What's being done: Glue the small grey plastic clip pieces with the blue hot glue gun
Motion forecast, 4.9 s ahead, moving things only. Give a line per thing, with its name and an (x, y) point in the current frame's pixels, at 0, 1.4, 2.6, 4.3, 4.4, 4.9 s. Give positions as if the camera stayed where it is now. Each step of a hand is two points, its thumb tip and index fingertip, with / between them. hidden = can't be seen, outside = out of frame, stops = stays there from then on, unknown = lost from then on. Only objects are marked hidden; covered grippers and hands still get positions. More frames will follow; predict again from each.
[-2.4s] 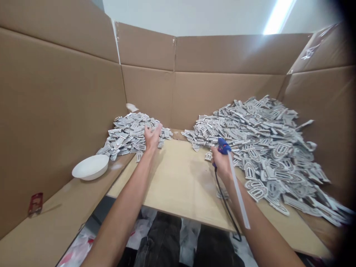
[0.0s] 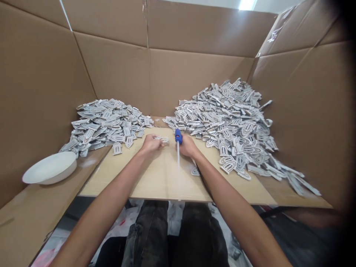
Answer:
blue hot glue gun: (179, 136) (186, 131) (182, 133) (180, 135) stops
left hand: (165, 143)/(162, 138) (171, 140)/(171, 133) (171, 133)/(169, 136) (171, 139)/(171, 136) (171, 139)/(171, 136) (165, 140)/(166, 135)
right hand: (178, 144)/(177, 140) (176, 138)/(181, 136) (172, 136)/(180, 138) (176, 135)/(181, 149) (175, 135)/(181, 149) (169, 138)/(178, 143)

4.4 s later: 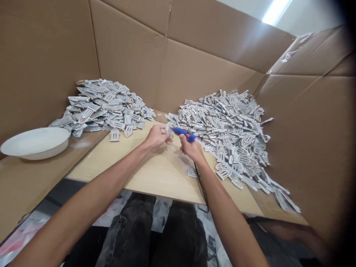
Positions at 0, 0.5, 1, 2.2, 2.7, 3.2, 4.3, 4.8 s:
blue hot glue gun: (184, 133) (183, 133) (183, 134) (179, 136) (198, 129) (196, 130) (196, 136) (207, 136)
grey plastic clip piece: (169, 131) (165, 128) (168, 129) (167, 133) (138, 111) hidden hidden hidden
left hand: (173, 136)/(173, 133) (167, 135)/(168, 131) (168, 130)/(167, 130) (169, 131)/(166, 133) (151, 117)/(149, 115) (153, 122)/(153, 122) (166, 142)/(168, 144) (167, 142)/(168, 144)
right hand: (179, 132)/(181, 148) (173, 134)/(180, 141) (177, 132)/(178, 146) (172, 136)/(180, 146) (193, 125)/(190, 139) (191, 126)/(189, 139) (195, 144)/(197, 142) (203, 143)/(210, 138)

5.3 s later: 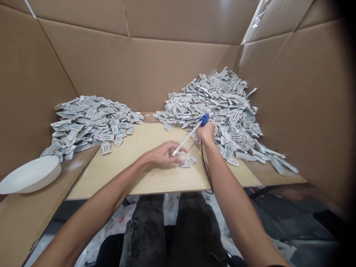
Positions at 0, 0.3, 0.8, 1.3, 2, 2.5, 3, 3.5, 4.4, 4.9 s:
blue hot glue gun: (197, 122) (197, 119) (179, 134) (180, 127) (173, 126) (174, 127) (174, 123) (174, 123) (174, 125) (173, 126)
grey plastic clip piece: (188, 162) (178, 154) (160, 133) (159, 134) (161, 135) (161, 135) (157, 131) (156, 128) (158, 129) (160, 130)
left hand: (182, 160)/(186, 154) (180, 160)/(181, 158) (164, 138)/(160, 131) (167, 140)/(163, 131) (168, 140)/(168, 133) (169, 138)/(167, 132) (162, 128)/(160, 131) (161, 134)/(161, 130) (161, 136)/(163, 132) (163, 136)/(165, 132)

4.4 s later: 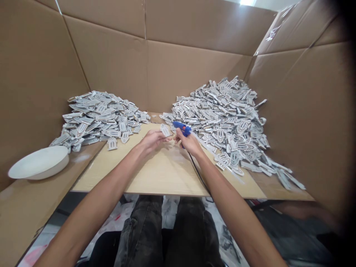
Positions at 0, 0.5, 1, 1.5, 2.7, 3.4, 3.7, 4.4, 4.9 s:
grey plastic clip piece: (165, 131) (167, 131) (167, 131) (167, 132) (171, 137) (170, 135) (170, 132) (163, 128) (163, 127)
left hand: (168, 137)/(171, 133) (169, 137)/(172, 134) (170, 137)/(173, 134) (171, 138)/(172, 136) (176, 141)/(173, 140) (177, 139)/(173, 138) (178, 139)/(175, 138) (172, 132)/(167, 130) (171, 132)/(167, 129)
right hand: (175, 126)/(175, 138) (173, 129)/(174, 137) (172, 132)/(175, 140) (173, 136)/(176, 141) (171, 136)/(178, 138) (169, 135)/(175, 136) (171, 135)/(176, 137) (174, 129)/(175, 145) (171, 130)/(178, 145)

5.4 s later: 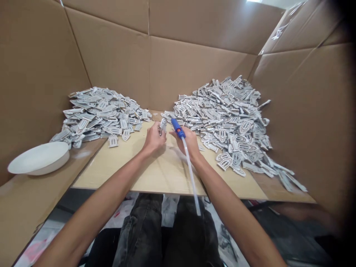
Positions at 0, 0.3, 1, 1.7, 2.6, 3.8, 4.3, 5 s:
blue hot glue gun: (178, 128) (184, 127) (179, 131) (175, 135) (189, 126) (189, 137) (184, 130) (185, 130)
grey plastic clip piece: (162, 129) (161, 131) (165, 134) (162, 131) (136, 126) hidden hidden hidden
grey plastic clip piece: hidden hidden hidden hidden hidden hidden (171, 138) (165, 132)
right hand: (169, 131)/(177, 138) (177, 126)/(180, 139) (173, 130)/(179, 146) (165, 138)/(174, 142) (184, 123)/(184, 138) (187, 147)/(192, 146) (175, 142)/(178, 141) (176, 139)/(181, 137)

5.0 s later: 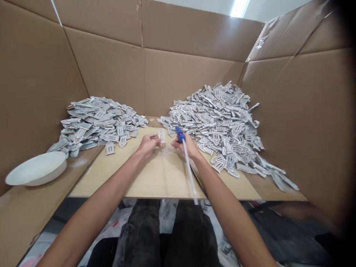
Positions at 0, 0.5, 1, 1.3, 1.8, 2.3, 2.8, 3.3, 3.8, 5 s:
grey plastic clip piece: (162, 137) (162, 137) (166, 140) (166, 138) (164, 138) (162, 136) (168, 144) (167, 140) (167, 140) (158, 134)
left hand: (164, 140)/(162, 135) (169, 140)/(165, 137) (169, 141)/(168, 137) (169, 140)/(168, 139) (173, 141)/(165, 136) (169, 138)/(165, 140) (174, 145)/(168, 148) (174, 142)/(170, 142) (175, 141)/(172, 143) (162, 137)/(160, 134)
right hand: (172, 143)/(177, 141) (171, 141)/(171, 139) (169, 140)/(173, 139) (169, 140)/(173, 140) (167, 139)/(175, 140) (170, 133)/(171, 139) (168, 141)/(170, 140) (172, 137)/(177, 138) (172, 139)/(175, 140) (169, 134)/(171, 147)

